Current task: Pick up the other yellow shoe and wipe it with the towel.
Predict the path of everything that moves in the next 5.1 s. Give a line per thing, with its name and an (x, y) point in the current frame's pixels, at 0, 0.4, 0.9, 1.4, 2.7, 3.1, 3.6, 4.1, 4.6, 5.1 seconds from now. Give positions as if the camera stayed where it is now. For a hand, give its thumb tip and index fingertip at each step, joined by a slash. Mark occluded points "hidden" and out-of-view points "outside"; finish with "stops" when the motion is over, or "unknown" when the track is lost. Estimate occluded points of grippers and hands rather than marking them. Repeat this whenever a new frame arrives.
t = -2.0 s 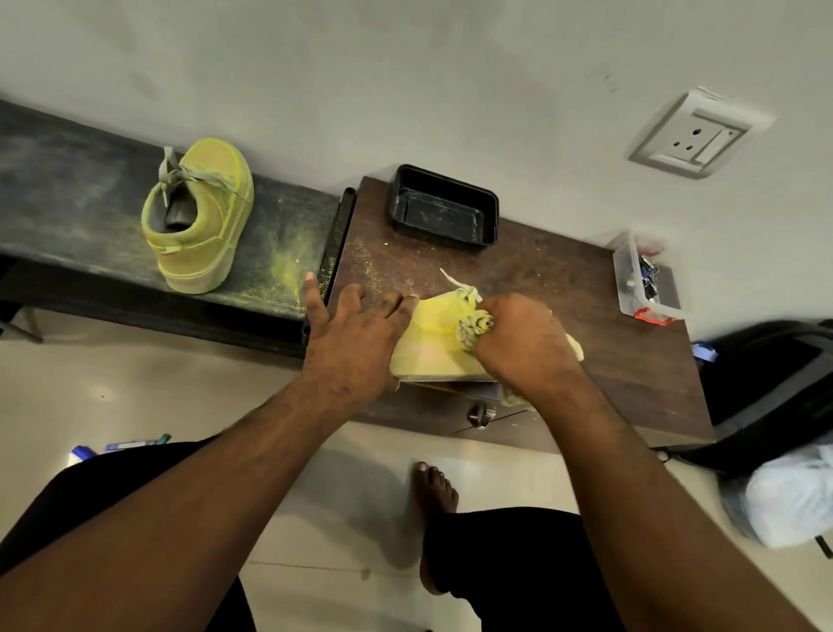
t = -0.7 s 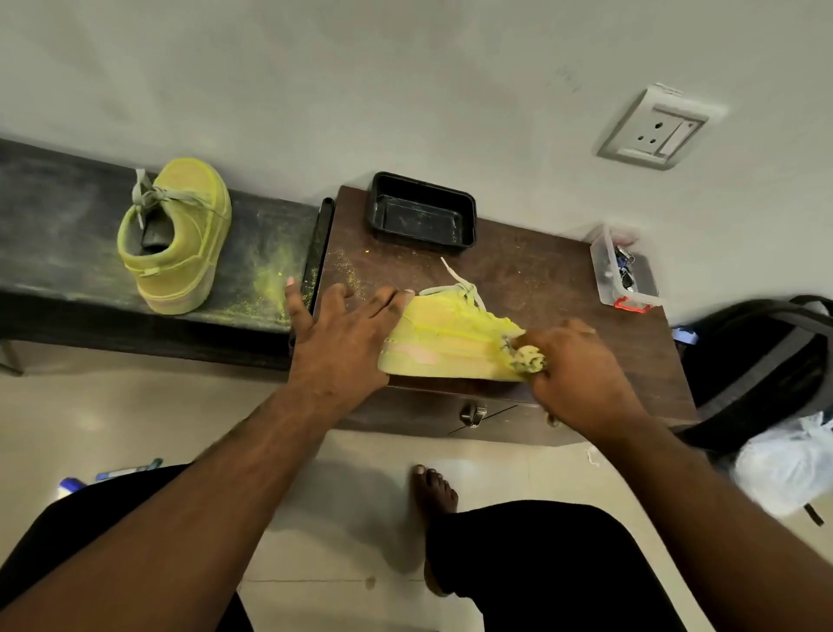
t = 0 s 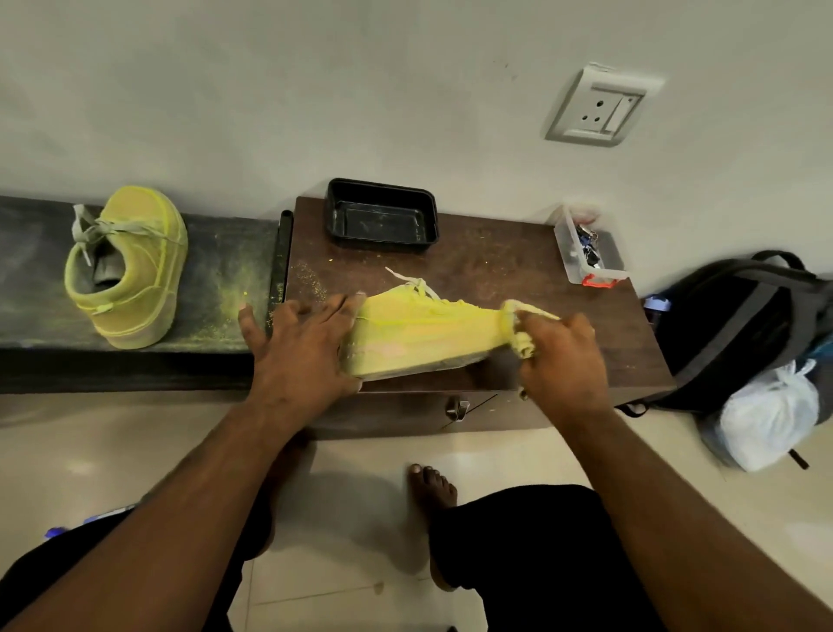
yellow sneaker: (423, 334) (433, 311) (420, 327) (411, 325) (425, 335) (413, 332) (424, 330) (412, 329) (414, 318) (420, 326)
yellow checked towel: (521, 328) (390, 345) (533, 319) (486, 317) (526, 319) (487, 319) (504, 332) (485, 330) (430, 326) (502, 316)
left hand: (365, 375)/(357, 280) (347, 366)/(355, 281) (354, 365)/(350, 279) (350, 367)/(350, 281) (354, 370)/(368, 291) (357, 370)/(358, 289) (363, 367)/(362, 288) (358, 371)/(355, 288) (354, 368)/(371, 292) (349, 357)/(359, 286)
right hand: (525, 360)/(518, 328) (412, 382)/(390, 317) (543, 338)/(538, 297) (462, 349)/(457, 282) (529, 349)/(522, 298) (461, 353)/(445, 290) (471, 363)/(471, 297) (456, 364)/(443, 301) (418, 356)/(427, 290) (480, 342)/(470, 292)

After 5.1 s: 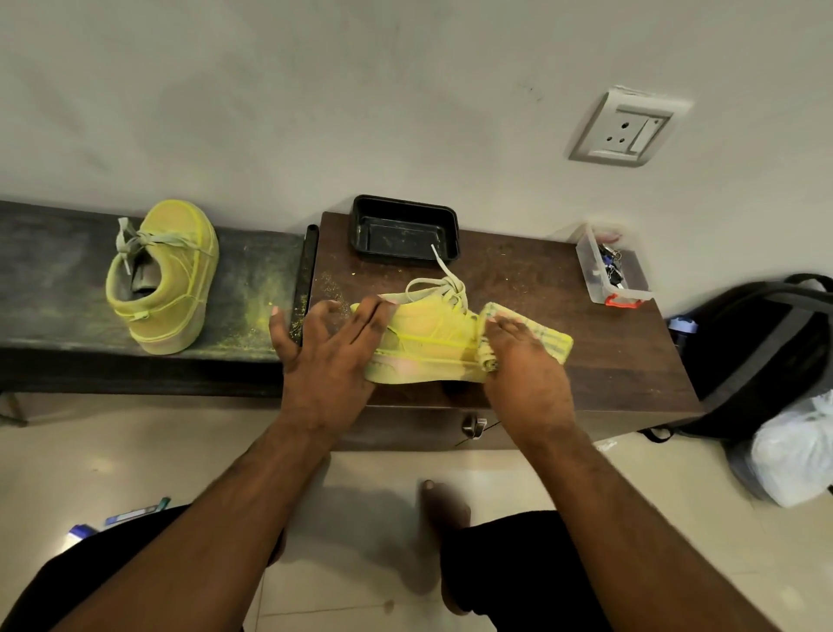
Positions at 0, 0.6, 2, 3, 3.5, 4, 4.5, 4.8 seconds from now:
yellow sneaker: (440, 343) (423, 343) (409, 345) (429, 352) (422, 348) (420, 343) (426, 352) (422, 358)
yellow checked towel: (523, 335) (472, 328) (459, 332) (530, 344) (501, 350) (496, 347) (531, 381) (492, 396)
left hand: (369, 371)/(382, 302) (344, 365)/(380, 303) (326, 358)/(366, 302) (321, 355)/(369, 300) (316, 355)/(364, 300) (358, 381)/(366, 294) (378, 384)/(371, 290) (412, 363)/(355, 288)
right hand: (500, 361)/(491, 310) (452, 364)/(436, 296) (456, 369)/(412, 319) (560, 374)/(523, 385) (538, 379)/(489, 380) (516, 388)/(475, 372) (549, 412)/(508, 385) (515, 441)/(472, 415)

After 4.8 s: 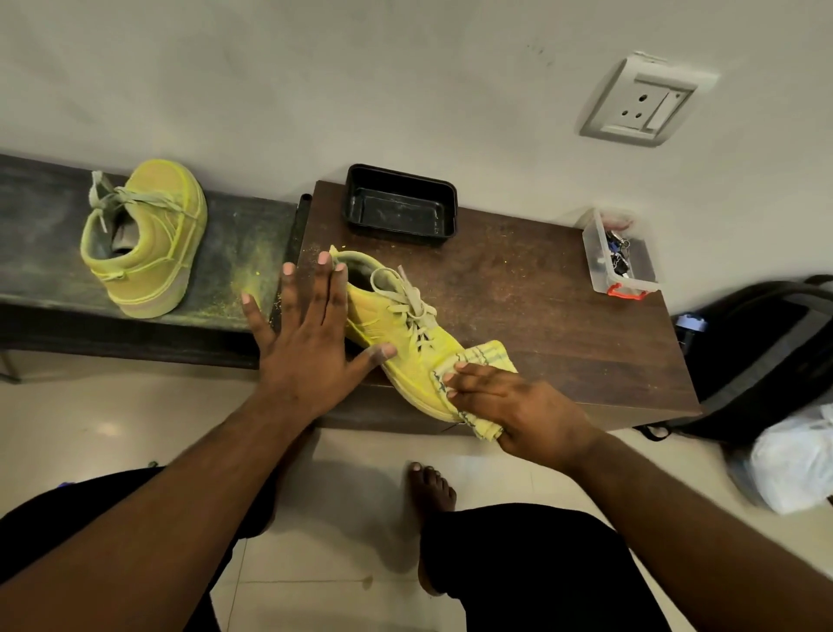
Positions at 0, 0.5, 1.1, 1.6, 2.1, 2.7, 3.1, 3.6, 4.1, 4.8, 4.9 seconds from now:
yellow sneaker: (404, 336) (401, 331) (407, 324) (412, 326) (382, 313) stops
yellow checked towel: (476, 381) (454, 378) (474, 344) (508, 330) (429, 365) (412, 364) (491, 355) (460, 375) (470, 377) (446, 379) (433, 374)
left hand: (392, 340)/(336, 259) (400, 340)/(330, 262) (402, 335)/(377, 270) (405, 334)/(386, 272) (391, 313)/(361, 252) stops
right hand: (498, 429)/(453, 398) (474, 396)/(441, 345) (486, 349)/(450, 330) (515, 324)/(491, 325) (426, 364)/(402, 354) (431, 387)/(389, 385) (519, 364)/(472, 359) (472, 375)/(446, 363) (462, 353)/(451, 355) (455, 379)/(427, 338) (441, 373)/(418, 331)

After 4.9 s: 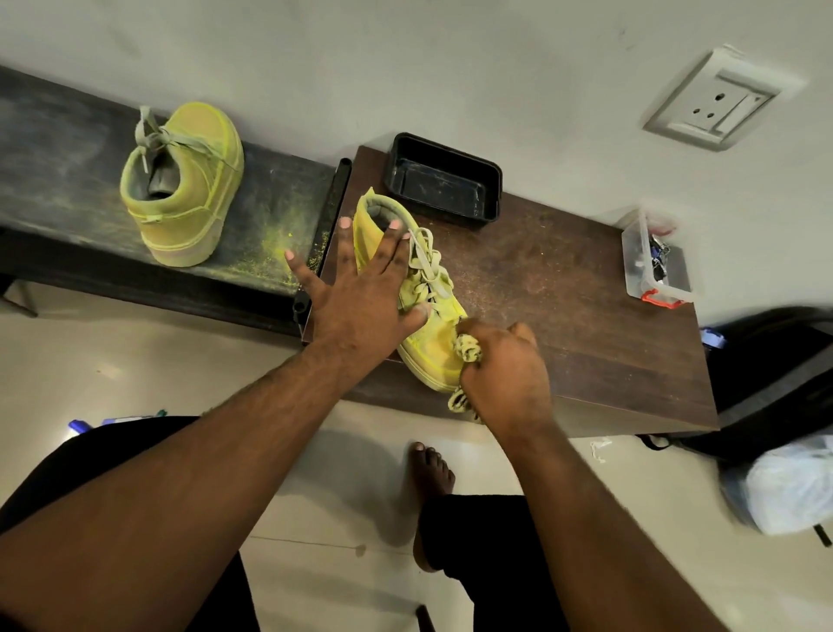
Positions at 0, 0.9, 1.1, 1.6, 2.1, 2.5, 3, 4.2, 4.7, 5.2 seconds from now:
yellow sneaker: (422, 292) (419, 293) (420, 293) (411, 299) (406, 302) (405, 301) (403, 301) (395, 309) stops
yellow checked towel: (466, 358) (495, 394) (471, 368) (500, 382) (433, 351) (453, 259) (461, 329) (445, 288) (445, 375) (430, 308)
left hand: (434, 297)/(406, 221) (432, 298)/(405, 222) (432, 297)/(406, 221) (417, 305)/(410, 231) (409, 312)/(409, 253) (407, 312)/(409, 263) (406, 306)/(411, 240) (400, 265)/(394, 246) stops
right hand: (475, 359)/(456, 314) (514, 386)/(497, 374) (472, 392)/(464, 342) (512, 395)/(497, 340) (439, 361)/(435, 314) (455, 253)/(447, 226) (464, 336)/(427, 319) (456, 301)/(434, 249) (479, 398)/(418, 383) (440, 336)/(409, 275)

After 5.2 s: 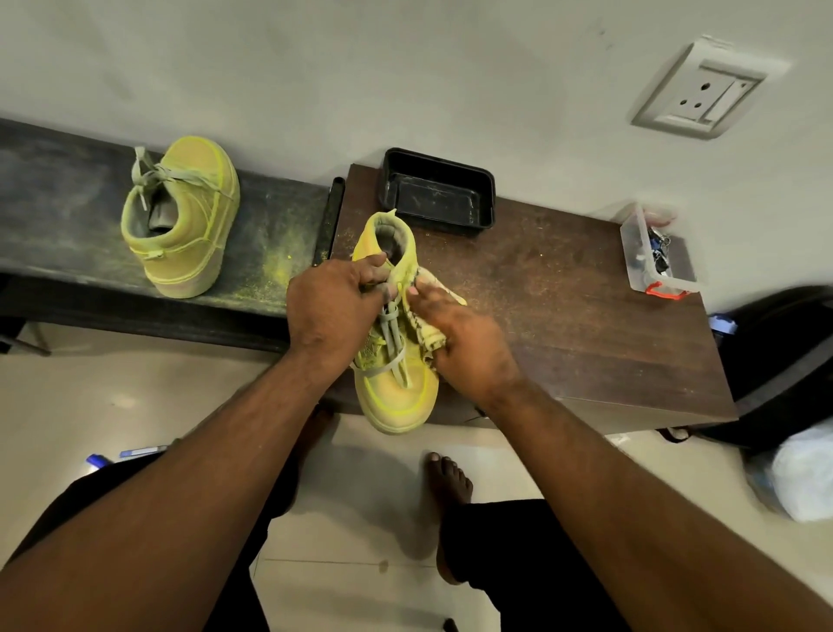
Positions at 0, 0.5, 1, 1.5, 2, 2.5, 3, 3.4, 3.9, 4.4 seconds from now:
yellow checked towel: (432, 319) (487, 327) (453, 368) (451, 359) (432, 292) (469, 387) (429, 351) (460, 295) (449, 375) (448, 359)
right hand: (445, 347)/(409, 289) (501, 326)/(458, 297) (480, 433)/(418, 381) (433, 396)/(412, 328) (435, 278)/(414, 276) (468, 375)/(458, 369) (435, 337)/(421, 344) (471, 317)/(458, 266) (453, 440)/(433, 386) (440, 424)/(425, 363)

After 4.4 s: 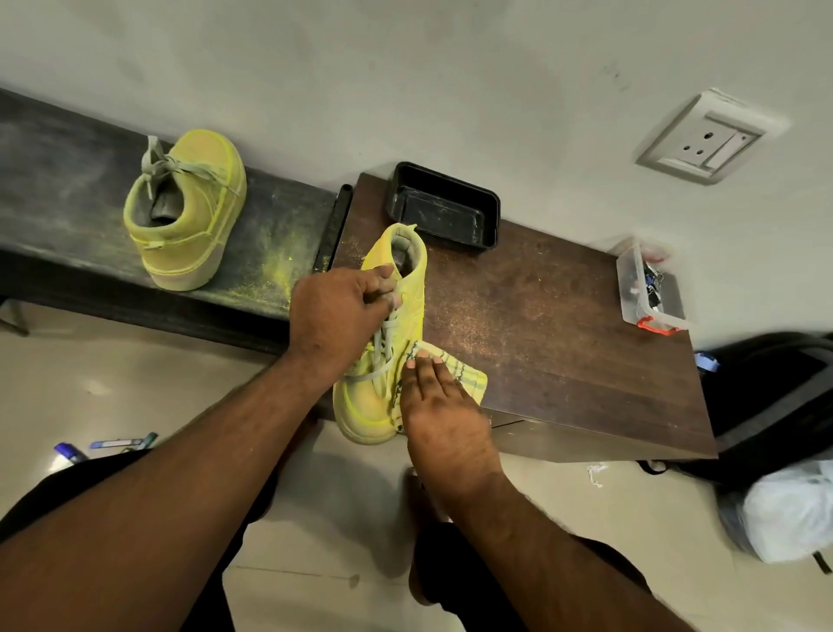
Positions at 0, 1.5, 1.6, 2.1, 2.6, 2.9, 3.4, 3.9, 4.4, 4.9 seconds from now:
yellow checked towel: (442, 375) (429, 333) (431, 325) (428, 351) (462, 333) (421, 307) (464, 362) (428, 356) (466, 325) (436, 397)
right hand: (429, 441)/(419, 378) (440, 340)/(420, 315) (434, 312)/(416, 305) (429, 384)/(410, 329) (463, 320)/(451, 294) (425, 323)/(419, 267) (478, 358)/(433, 319) (445, 400)/(396, 348) (479, 326)/(459, 275) (454, 435)/(394, 388)

